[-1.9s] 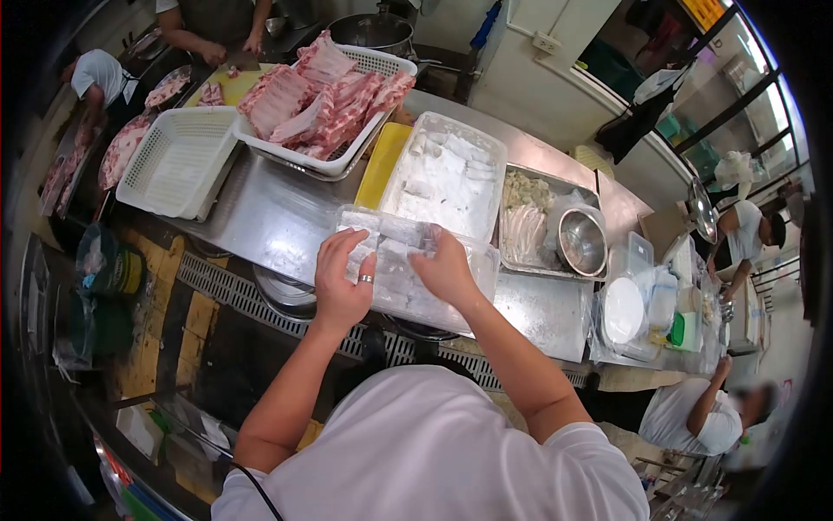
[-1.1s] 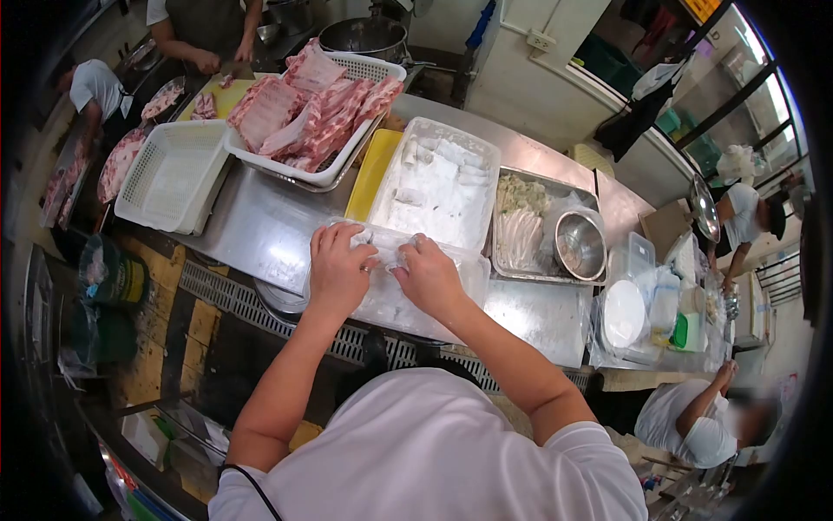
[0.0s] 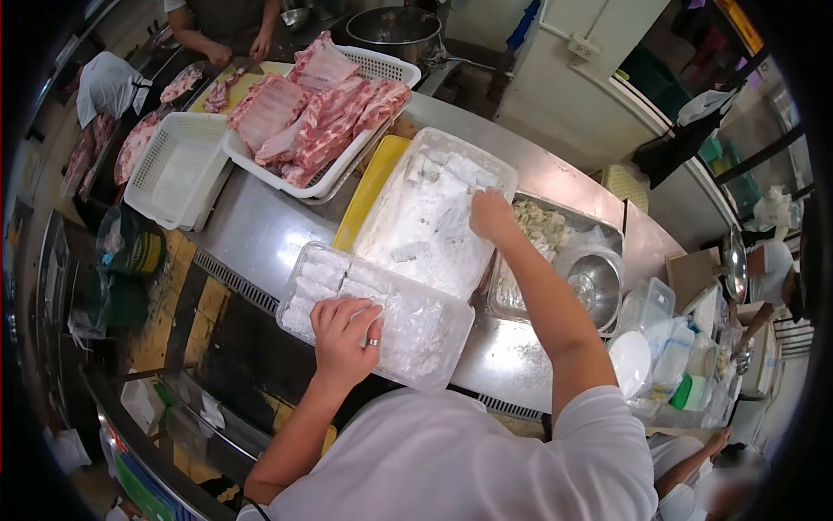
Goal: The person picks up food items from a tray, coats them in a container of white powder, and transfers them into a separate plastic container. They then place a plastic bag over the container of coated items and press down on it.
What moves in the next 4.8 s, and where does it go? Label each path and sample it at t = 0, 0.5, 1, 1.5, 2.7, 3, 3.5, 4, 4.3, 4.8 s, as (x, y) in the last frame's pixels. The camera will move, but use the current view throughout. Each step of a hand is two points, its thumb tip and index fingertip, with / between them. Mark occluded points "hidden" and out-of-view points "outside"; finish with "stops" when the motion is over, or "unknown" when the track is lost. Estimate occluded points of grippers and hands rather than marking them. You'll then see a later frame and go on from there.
bunch of flour-coated rolls: (411, 250) (403, 254) (443, 230) (419, 247) (441, 249) (466, 250) (359, 312) (357, 323) (352, 320) (362, 308)
left hand: (375, 324)/(378, 311) (378, 323)/(379, 311) (377, 326)/(377, 315) (378, 326)/(377, 316) (367, 328)/(369, 321) (327, 319)/(324, 310) (321, 329)/(314, 310) (340, 347)/(340, 323) (332, 333)/(336, 315) (336, 337)/(348, 314)
right hand: (468, 216)/(472, 210) (408, 266)/(408, 244) (451, 236)/(443, 225) (416, 238)/(429, 232) (449, 258)/(438, 242) (471, 246)/(463, 229) (362, 334)/(371, 305) (361, 349)/(374, 328) (357, 348)/(367, 339) (470, 215)/(469, 207)

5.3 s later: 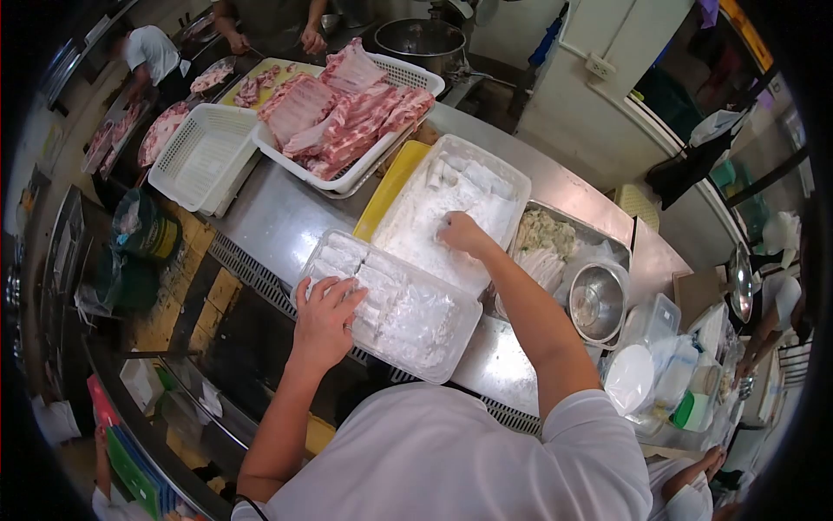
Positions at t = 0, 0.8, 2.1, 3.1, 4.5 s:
bunch of flour-coated rolls: (445, 232) (457, 231) (368, 329) hidden hidden
bunch of flour-coated rolls: hidden hidden hidden (439, 169) (452, 213)
left hand: (348, 316)/(363, 293) (342, 318)/(353, 298) (331, 320)/(332, 304) (380, 320)/(368, 284) (383, 317)/(368, 284)
right hand: (438, 235)/(445, 229) (459, 244)/(460, 233) (373, 338)/(378, 326) (432, 175)/(438, 167) (452, 209)/(458, 204)

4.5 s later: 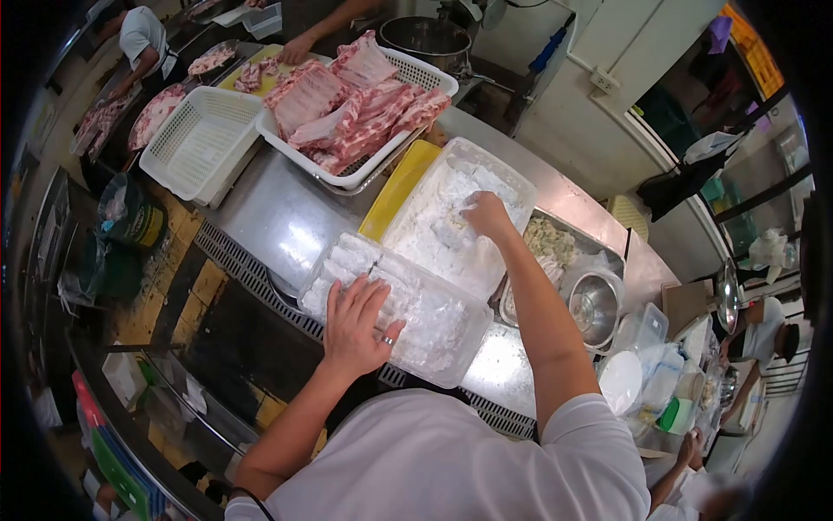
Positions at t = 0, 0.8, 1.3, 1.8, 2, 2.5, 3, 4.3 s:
bunch of flour-coated rolls: (461, 218) (470, 235) (456, 243) (482, 277) (439, 297) stops
bunch of flour-coated rolls: hidden hidden hidden hidden hidden hidden (490, 233) (459, 204)
left hand: (400, 322)/(386, 289) (399, 323)/(386, 290) (392, 323)/(381, 291) (394, 323)/(394, 289) (395, 327)/(398, 296) (394, 331)/(401, 300) (428, 330)/(427, 292) (415, 325)/(406, 300)
right hand: (462, 213)/(466, 209) (467, 243)/(475, 233) (454, 255)/(453, 240) (485, 283)/(481, 264) (442, 313)/(456, 292) (429, 324)/(447, 299) (484, 247)/(483, 234) (457, 212)/(455, 201)

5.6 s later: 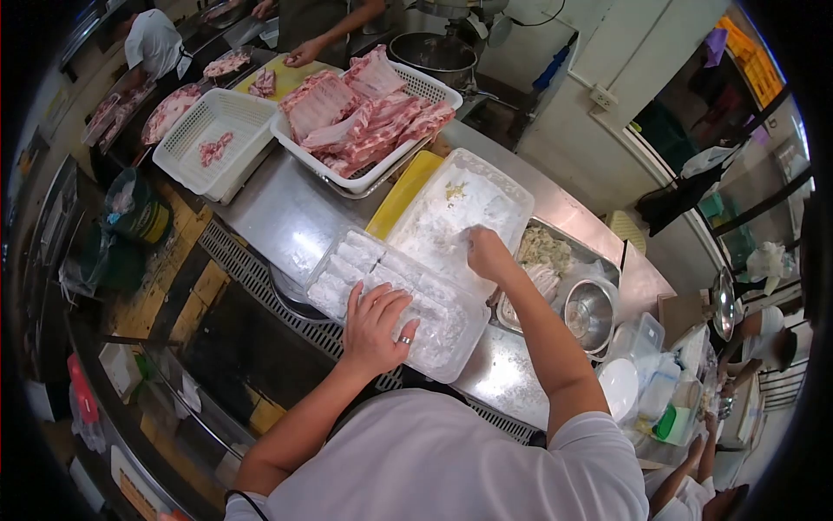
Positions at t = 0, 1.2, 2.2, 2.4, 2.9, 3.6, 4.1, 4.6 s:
bunch of flour-coated rolls: (466, 241) (476, 280) (417, 328) stops
bunch of flour-coated rolls: hidden hidden hidden hidden (504, 208) (467, 228) (465, 241) (452, 270)
left hand: (412, 323)/(408, 300) (377, 299)/(372, 275) (377, 316)/(381, 293) (388, 330)/(396, 309) (420, 373)/(416, 329) (416, 324)/(409, 293) (401, 326)/(393, 296) (386, 313)/(384, 286)
right hand: (469, 254)/(463, 245) (476, 290)/(474, 274) (416, 352)/(417, 336) (429, 345)/(426, 330) (500, 213)/(501, 208) (459, 238)/(461, 230) (463, 250)/(465, 240) (456, 284)/(454, 271)

